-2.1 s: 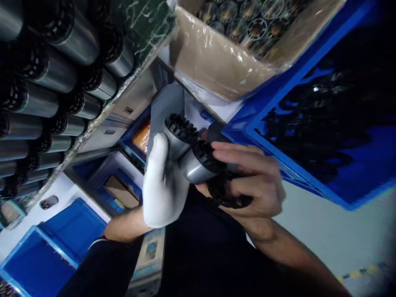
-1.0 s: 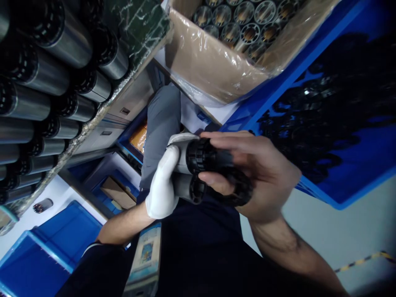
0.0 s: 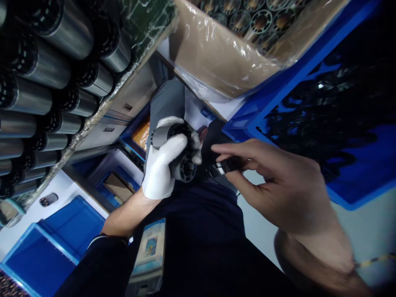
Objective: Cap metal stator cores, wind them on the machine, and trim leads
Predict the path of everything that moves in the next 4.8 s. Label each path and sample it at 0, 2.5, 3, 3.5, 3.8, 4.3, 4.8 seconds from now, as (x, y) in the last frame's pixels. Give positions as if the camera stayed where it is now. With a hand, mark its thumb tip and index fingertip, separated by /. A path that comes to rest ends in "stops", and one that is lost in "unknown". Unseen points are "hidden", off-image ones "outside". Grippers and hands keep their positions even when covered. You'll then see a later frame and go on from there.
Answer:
pair of metal stator cores: (176, 151) outside outside hidden hidden hidden hidden
pair of metal stator cores: hidden hidden hidden hidden hidden (206, 21) outside
handful of black plastic caps: hidden hidden hidden hidden (326, 93) (325, 85) (323, 78)
left hand: (188, 130)/(184, 127) outside outside unknown

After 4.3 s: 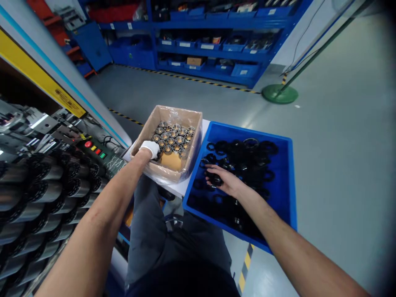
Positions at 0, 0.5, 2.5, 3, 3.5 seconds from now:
pair of metal stator cores: (156, 155) (141, 168) (147, 251) (143, 250) (139, 247)
handful of black plastic caps: (218, 176) (218, 171) (166, 250) (164, 254) (156, 254)
left hand: (162, 156)/(158, 152) (141, 171)/(151, 156) (125, 228)/(153, 225) (134, 238)/(156, 224) (137, 251)/(153, 227)

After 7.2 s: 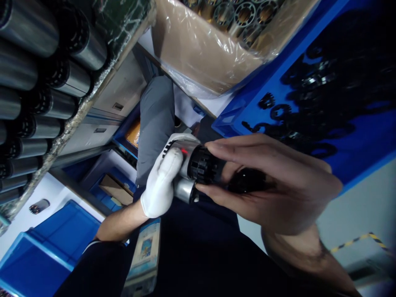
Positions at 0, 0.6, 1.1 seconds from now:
pair of metal stator cores: hidden (181, 166) (171, 153)
handful of black plastic caps: (246, 179) (251, 164) (227, 166)
right hand: (196, 178)/(203, 145) (255, 130)/(227, 131) (213, 175)/(222, 159)

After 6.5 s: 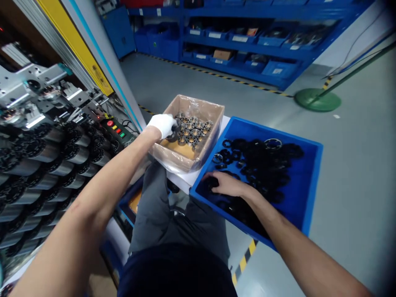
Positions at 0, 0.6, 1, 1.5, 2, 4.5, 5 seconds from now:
pair of metal stator cores: (173, 130) (159, 206) (159, 209) (165, 215) hidden hidden hidden
handful of black plastic caps: (211, 183) (230, 172) (229, 176) (200, 204) (173, 205) (172, 233) (172, 231)
left hand: (173, 132)/(175, 127) (154, 193)/(166, 195) (151, 195)/(165, 193) (153, 196)/(174, 199) unknown
right hand: (213, 189)/(201, 180) (228, 178)/(219, 165) (222, 176)/(218, 171) (190, 199)/(185, 193) (168, 201)/(159, 199) (158, 229)/(161, 227) (158, 231)/(162, 227)

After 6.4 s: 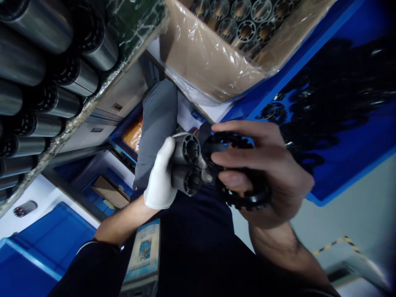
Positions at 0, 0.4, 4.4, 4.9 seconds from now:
pair of metal stator cores: (186, 163) (185, 169) outside outside
handful of black plastic caps: (238, 172) (226, 184) hidden hidden
left hand: (172, 129)/(193, 139) (172, 140)/(191, 140) outside unknown
right hand: (216, 169)/(208, 160) (191, 178)/(198, 145) unknown

